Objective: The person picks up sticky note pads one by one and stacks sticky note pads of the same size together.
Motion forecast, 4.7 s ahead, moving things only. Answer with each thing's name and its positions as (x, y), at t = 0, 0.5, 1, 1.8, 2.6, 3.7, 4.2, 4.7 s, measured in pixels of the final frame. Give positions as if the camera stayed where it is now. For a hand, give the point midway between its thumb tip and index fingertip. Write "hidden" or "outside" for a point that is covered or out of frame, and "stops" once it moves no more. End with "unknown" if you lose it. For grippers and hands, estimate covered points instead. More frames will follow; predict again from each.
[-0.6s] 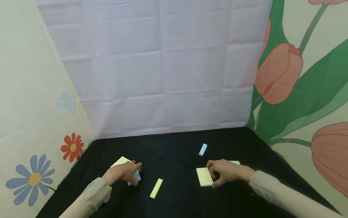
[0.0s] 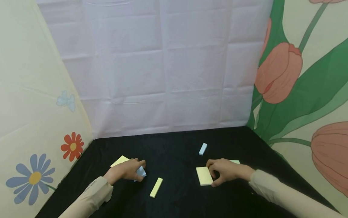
blue rectangular sticky note pad: (138, 174) (138, 173) (141, 172) (149, 169) (159, 169) (179, 171) (187, 173) (191, 175)
left hand: (151, 174) (152, 173) (155, 172) (162, 170) (172, 171) (192, 173) (200, 176) (204, 176)

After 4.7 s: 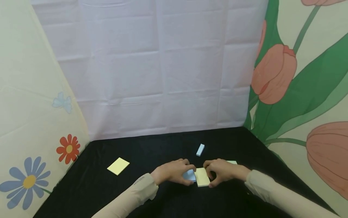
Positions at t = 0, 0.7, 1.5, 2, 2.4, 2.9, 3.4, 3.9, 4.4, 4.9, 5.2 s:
blue rectangular sticky note pad: (189, 176) (196, 176) (201, 176) stops
left hand: (202, 177) (209, 178) (213, 176) (213, 180) (213, 180) (211, 181) (211, 181) (212, 180) (208, 175) (202, 171) (194, 169)

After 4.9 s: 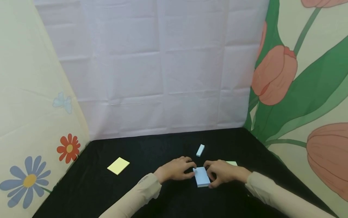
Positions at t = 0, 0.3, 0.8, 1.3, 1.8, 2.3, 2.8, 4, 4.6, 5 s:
left hand: (203, 171) (195, 169) (188, 171) (181, 174) (177, 179) (168, 183) (167, 187) (162, 194) (163, 192) (165, 191)

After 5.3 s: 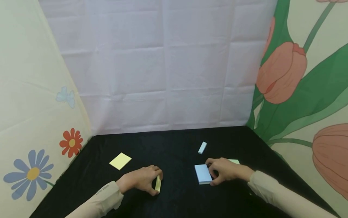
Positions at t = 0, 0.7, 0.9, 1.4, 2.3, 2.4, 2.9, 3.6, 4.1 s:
narrow yellow sticky note pad: (159, 183) (164, 182) (165, 182) (166, 182) (168, 182) (169, 181) (172, 180) (178, 179) (180, 177)
left hand: (167, 187) (172, 186) (173, 186) (174, 186) (177, 186) (178, 186) (180, 185) (186, 183) (187, 183)
right hand: (221, 182) (222, 183) (222, 182) (222, 179) (215, 159) (214, 158) (212, 155) (210, 150) (208, 151)

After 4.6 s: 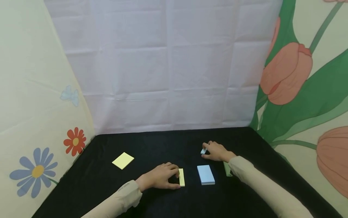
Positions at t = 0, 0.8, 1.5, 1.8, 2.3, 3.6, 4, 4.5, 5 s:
narrow blue sticky note pad: (204, 150) (204, 151) (204, 151) (204, 151) (204, 151) (198, 153) (192, 158) (188, 165) (186, 171)
right hand: (210, 154) (212, 155) (211, 154) (210, 151) (210, 153) (202, 156) (197, 160) (193, 168) (191, 175)

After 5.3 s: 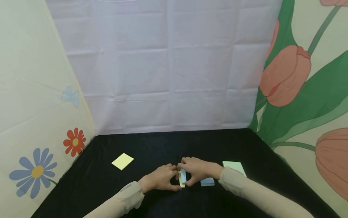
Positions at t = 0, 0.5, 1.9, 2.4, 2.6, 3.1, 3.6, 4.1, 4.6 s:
left hand: (186, 185) (186, 185) (186, 185) (185, 186) (185, 185) (183, 185) (179, 181) (176, 177) (172, 174)
right hand: (188, 178) (186, 179) (185, 180) (186, 181) (186, 180) (190, 178) (193, 174) (196, 171) (201, 169)

